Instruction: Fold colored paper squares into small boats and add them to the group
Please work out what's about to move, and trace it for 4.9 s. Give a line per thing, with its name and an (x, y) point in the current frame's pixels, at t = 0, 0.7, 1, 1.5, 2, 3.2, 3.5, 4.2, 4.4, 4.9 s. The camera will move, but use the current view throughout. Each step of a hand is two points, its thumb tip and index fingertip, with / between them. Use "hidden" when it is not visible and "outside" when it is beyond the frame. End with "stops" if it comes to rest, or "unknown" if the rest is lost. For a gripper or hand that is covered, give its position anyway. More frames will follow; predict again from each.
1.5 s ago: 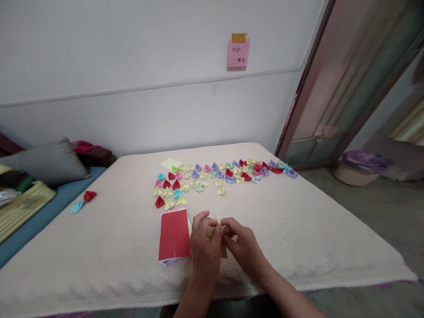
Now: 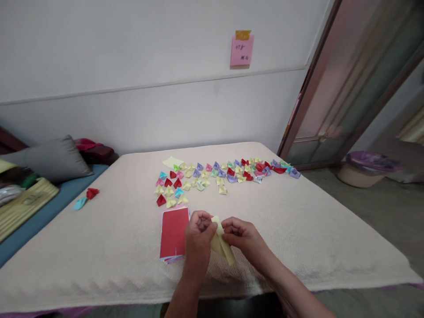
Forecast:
pale yellow origami paper: (221, 238) (223, 243) (223, 243) (223, 246) (225, 246) (220, 237) (225, 239) (222, 229) (221, 227) (220, 225)
left hand: (215, 222)/(210, 218) (219, 224)/(215, 221) (218, 225)/(218, 225) (214, 219)/(218, 229) (217, 222)/(219, 235) (215, 226)/(212, 231) (222, 231)/(224, 237) (219, 225)/(220, 223) (215, 224)/(218, 226) (216, 221)/(219, 227)
right hand: (222, 235)/(221, 231) (225, 240)/(223, 233) (224, 240)/(223, 232) (226, 243)/(225, 232) (228, 243)/(227, 231) (230, 236)/(229, 241) (232, 233)/(231, 236) (224, 232)/(224, 227) (221, 233)/(222, 228) (225, 228)/(222, 225)

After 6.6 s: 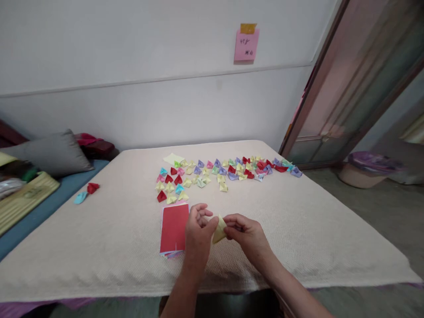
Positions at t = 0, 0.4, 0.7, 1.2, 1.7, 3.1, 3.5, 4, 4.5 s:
left hand: (216, 215)/(206, 208) (220, 221)/(217, 225) (216, 216)/(217, 225) (217, 217)/(217, 217) (219, 220)/(215, 213) (207, 217)/(207, 208) (209, 220)/(213, 217) (212, 219)/(214, 216) (210, 218)/(210, 209)
right hand: (225, 230)/(222, 223) (223, 231)/(222, 226) (225, 230)/(224, 223) (225, 231)/(224, 221) (224, 233)/(223, 224) (233, 228)/(233, 225) (237, 226)/(230, 229) (236, 228)/(231, 235) (236, 233)/(232, 239)

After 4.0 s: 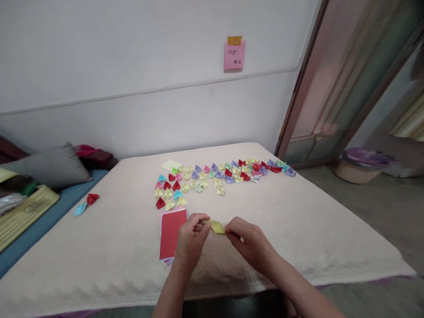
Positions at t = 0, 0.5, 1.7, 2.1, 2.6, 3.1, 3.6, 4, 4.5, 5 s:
left hand: (208, 223)/(210, 220) (206, 222)/(205, 213) (215, 227)/(217, 224) (215, 225)/(213, 215) (217, 228)/(213, 222) (217, 226)/(214, 223) (212, 228)/(214, 226) (213, 228)/(211, 228) (214, 227)/(208, 219) (209, 221)/(207, 215)
right hand: (230, 231)/(226, 237) (230, 236)/(226, 241) (224, 232)/(225, 230) (228, 222)/(230, 225) (229, 224)/(229, 223) (227, 227)/(227, 225) (233, 229)/(227, 231) (234, 231)/(233, 231) (227, 227)/(231, 234) (228, 229)/(228, 230)

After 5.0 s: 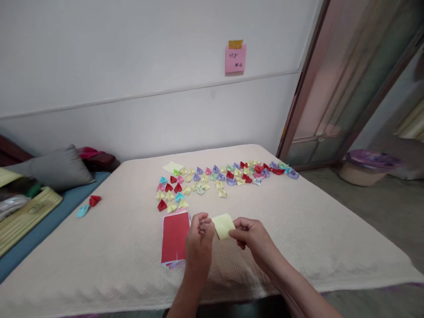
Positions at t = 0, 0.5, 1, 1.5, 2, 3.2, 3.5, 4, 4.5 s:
pale yellow origami paper: (223, 225) (224, 225) (224, 219) (224, 222) (223, 235) (218, 230) stops
left hand: (211, 224)/(209, 218) (218, 229)/(221, 231) (214, 223)/(216, 225) (219, 225)/(219, 223) (218, 231)/(218, 227) (227, 233)/(218, 218) (223, 231)/(224, 234) (223, 230)/(225, 234) (227, 231)/(226, 235)
right hand: (230, 232)/(231, 233) (233, 221)/(234, 227) (228, 224)/(228, 225) (230, 226)/(230, 226) (230, 229)/(227, 227) (231, 230)/(226, 235) (229, 234)/(225, 230) (232, 229)/(228, 233) (234, 230)/(228, 231)

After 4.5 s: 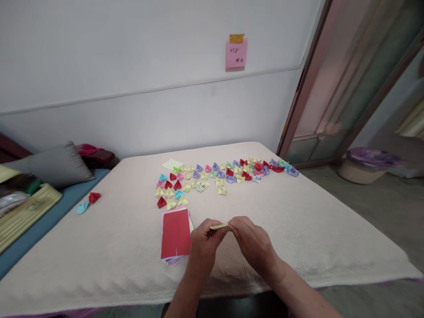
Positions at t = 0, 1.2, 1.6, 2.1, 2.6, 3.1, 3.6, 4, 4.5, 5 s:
pale yellow origami paper: (219, 227) (220, 234) (220, 233) (222, 223) (217, 220) (220, 220) (217, 221) (221, 222) (227, 221) (221, 226)
left hand: (226, 228)/(225, 231) (214, 223)/(216, 234) (215, 223)/(216, 234) (229, 229)/(230, 235) (220, 224)/(220, 231) (218, 224)/(216, 234) (217, 223)/(216, 232) (219, 223)/(221, 231) (213, 217)/(220, 220) (217, 223)/(217, 227)
right hand: (233, 227)/(227, 227) (223, 229)/(224, 241) (222, 227)/(223, 239) (227, 220)/(228, 233) (229, 220)/(231, 233) (231, 223)/(225, 218) (229, 228)/(223, 222) (227, 228)/(227, 229) (230, 221)/(231, 229) (227, 222)/(231, 230)

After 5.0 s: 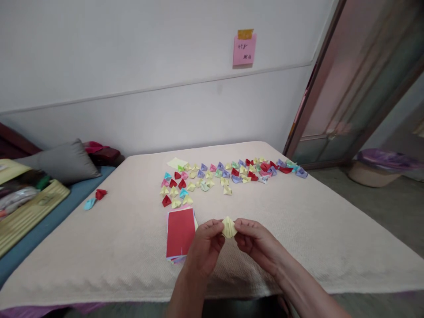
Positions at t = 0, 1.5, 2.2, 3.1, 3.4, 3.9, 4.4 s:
right hand: (235, 224)/(239, 231) (228, 232)/(225, 226) (233, 219)/(237, 227) (228, 227)/(229, 228) (234, 226)/(237, 227) (237, 230)/(238, 228) (237, 230)/(236, 226)

